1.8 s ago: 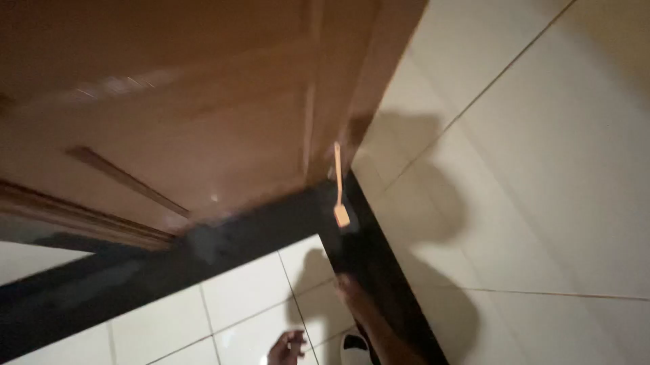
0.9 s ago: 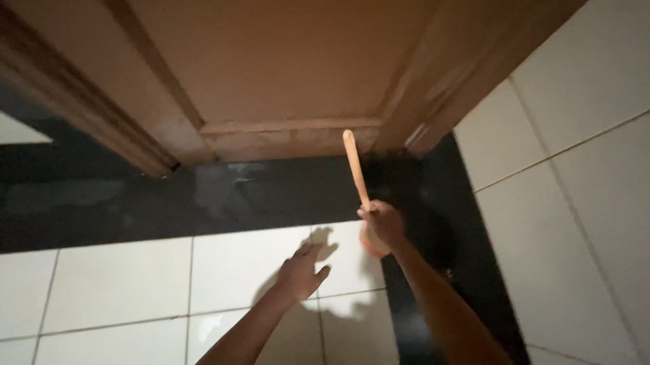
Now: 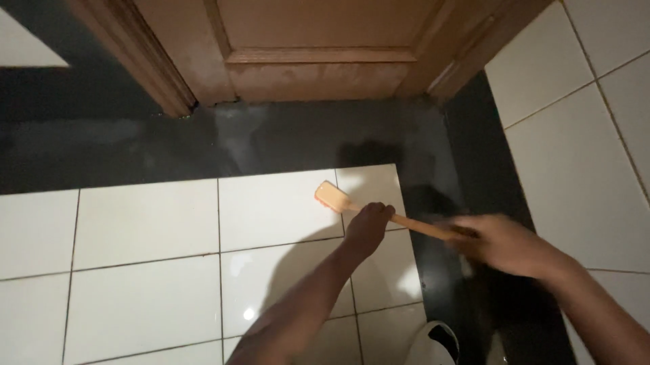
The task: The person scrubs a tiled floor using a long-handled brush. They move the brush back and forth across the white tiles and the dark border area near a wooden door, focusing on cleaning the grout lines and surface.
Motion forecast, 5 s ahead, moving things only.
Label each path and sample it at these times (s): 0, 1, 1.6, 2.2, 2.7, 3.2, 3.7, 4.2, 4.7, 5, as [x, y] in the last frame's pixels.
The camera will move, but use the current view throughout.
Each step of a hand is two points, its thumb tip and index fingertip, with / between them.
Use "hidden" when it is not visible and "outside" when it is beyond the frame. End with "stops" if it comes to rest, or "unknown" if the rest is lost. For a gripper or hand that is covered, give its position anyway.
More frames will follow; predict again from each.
orange long-handled scrub brush: [400, 220] [442, 219] [455, 220] [408, 216] [378, 222] [376, 231] [357, 226] [339, 217] [327, 222] [341, 195]
left hand: [381, 220]/[389, 215] [340, 239]/[338, 232] [324, 228]/[319, 222] [294, 227]/[288, 230] [280, 226]/[273, 232] [288, 227]/[280, 233] [277, 231]/[268, 237] [244, 235]/[235, 240] [243, 241]/[235, 244] [250, 247]/[246, 247]
right hand: [456, 243]/[448, 248] [449, 224]/[454, 231] [450, 223]/[460, 232] [411, 222]/[419, 228] [398, 232]/[378, 222] [403, 239]/[380, 228] [372, 233]/[376, 233] [355, 219]/[361, 217] [335, 223]/[343, 222] [340, 195]/[345, 200]

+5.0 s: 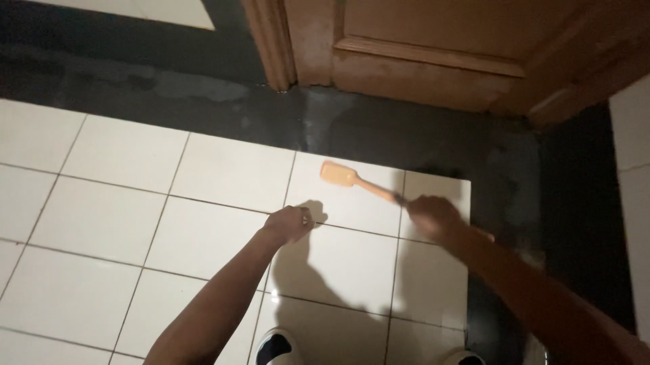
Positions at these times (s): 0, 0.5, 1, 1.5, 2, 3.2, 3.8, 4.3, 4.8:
orange long-handled scrub brush: [403, 202] [386, 205] [384, 205] [408, 201] [418, 204] [453, 212] [444, 228] [435, 224] [439, 223]
left hand: [308, 224]/[304, 224] [295, 233]/[284, 236] [301, 233]/[291, 236] [303, 234]/[294, 239] [307, 232]/[296, 236] [329, 244]/[324, 238] [338, 243]/[329, 239] [329, 242]/[321, 242] [327, 237]/[320, 231]
right hand: [404, 201]/[407, 208] [388, 218]/[390, 217] [380, 200]/[392, 222] [411, 207]/[403, 207] [417, 207]/[422, 215] [438, 210]/[430, 192] [422, 220]/[423, 225] [412, 215]/[419, 223] [416, 213]/[422, 223]

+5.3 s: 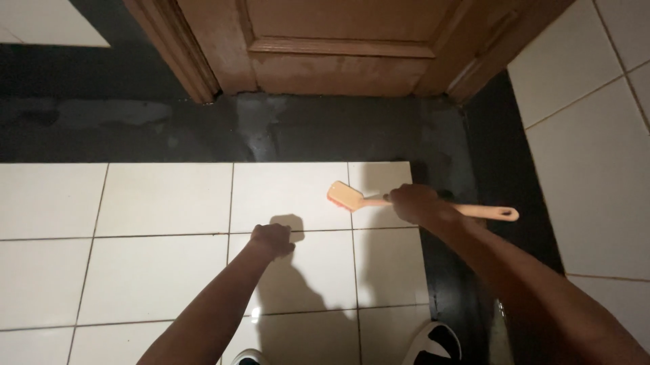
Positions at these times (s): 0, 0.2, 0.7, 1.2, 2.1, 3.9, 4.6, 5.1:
orange long-handled scrub brush: [418, 205] [401, 218] [393, 213] [429, 221] [453, 228] [439, 182] [408, 196] [417, 195]
left hand: [288, 245]/[281, 244] [289, 246]/[282, 246] [285, 248]/[277, 252] [314, 251]/[307, 249] [324, 239]/[319, 230] [329, 230]/[323, 220] [316, 231]/[309, 225] [317, 228]/[311, 223]
right hand: [397, 210]/[403, 217] [380, 225]/[388, 227] [378, 219]/[383, 225] [409, 217]/[411, 223] [427, 225]/[435, 230] [418, 178]/[420, 186] [398, 194]/[398, 200] [398, 192]/[395, 190]

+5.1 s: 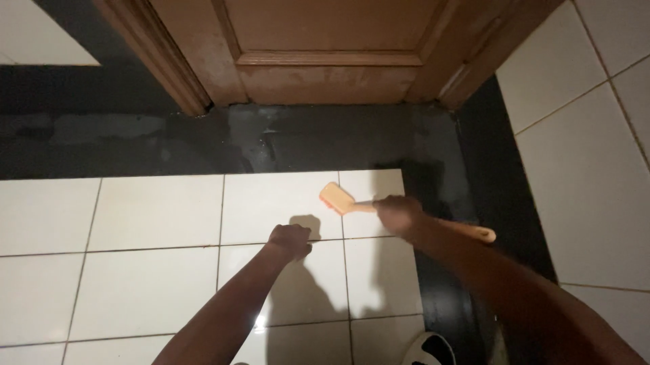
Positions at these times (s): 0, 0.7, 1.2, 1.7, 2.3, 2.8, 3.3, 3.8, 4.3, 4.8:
orange long-handled scrub brush: [404, 215] [432, 213] [441, 224] [431, 233] [417, 230] [389, 225] [323, 229] [275, 207] [255, 194] [252, 169]
left hand: [305, 248]/[300, 242] [314, 247]/[309, 239] [313, 246]/[309, 236] [307, 246]/[303, 236] [313, 248]/[309, 237] [298, 258]/[290, 260] [218, 325]/[212, 327] [172, 267]/[171, 266] [183, 239]/[183, 240] [149, 260]/[151, 259]
right hand: [385, 211]/[381, 209] [398, 203]/[404, 207] [401, 217]/[405, 219] [394, 226]/[403, 229] [383, 226]/[392, 229] [356, 222]/[358, 228] [297, 230]/[302, 236] [250, 208]/[255, 211] [226, 200]/[233, 202] [226, 180]/[226, 176]

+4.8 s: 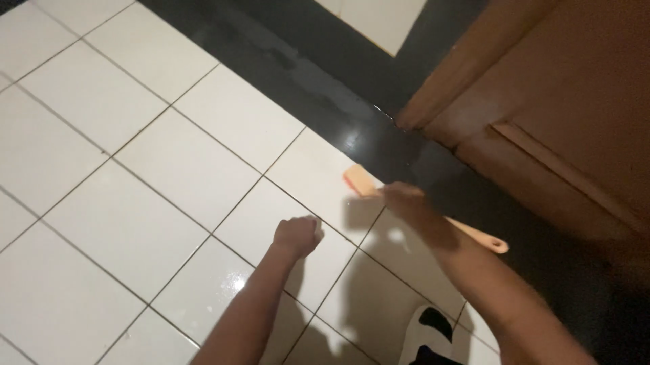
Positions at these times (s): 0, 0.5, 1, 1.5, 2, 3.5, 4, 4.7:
orange long-handled scrub brush: [422, 210] [397, 194] [366, 202] [366, 203] [371, 190] [369, 173] [344, 186] [364, 165]
left hand: [314, 236]/[309, 232] [290, 247]/[283, 250] [294, 233]/[289, 240] [290, 231]/[286, 237] [292, 234]/[286, 236] [295, 237]/[289, 241] stops
right hand: [390, 200]/[392, 196] [366, 190]/[368, 196] [340, 201]/[343, 206] [340, 202]/[343, 208] [341, 192]/[347, 196] [349, 172]/[349, 175] [318, 187]/[321, 189] [341, 164]/[342, 167]

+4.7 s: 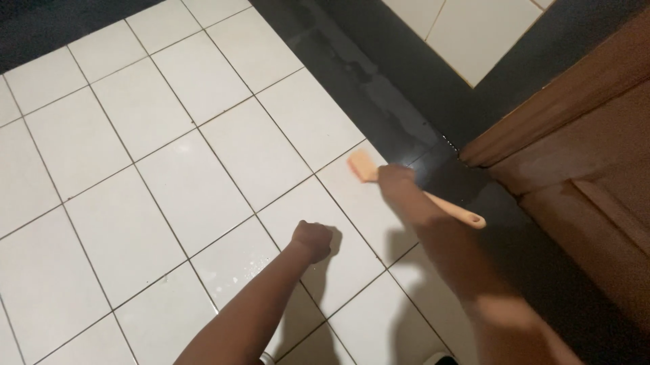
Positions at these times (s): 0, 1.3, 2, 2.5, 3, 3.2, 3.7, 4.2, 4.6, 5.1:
orange long-handled scrub brush: [412, 191] [407, 206] [406, 198] [421, 178] [416, 177] [388, 172] [382, 164] [380, 120] [371, 119] [343, 127]
left hand: [323, 246]/[317, 248] [336, 212]/[338, 193] [362, 200]/[357, 180] [316, 168]/[322, 154] [321, 149]/[322, 151] [329, 124]/[326, 124] [308, 129]/[308, 127] [305, 122]/[310, 120] [339, 111]/[340, 98] [345, 112]/[340, 104]
right hand: [390, 184]/[390, 188] [390, 198]/[387, 200] [381, 184]/[382, 187] [388, 160]/[390, 166] [385, 159]/[390, 165] [361, 154]/[358, 162] [351, 145]/[349, 142] [350, 106]/[357, 110] [357, 114]/[359, 119] [328, 112]/[333, 95]

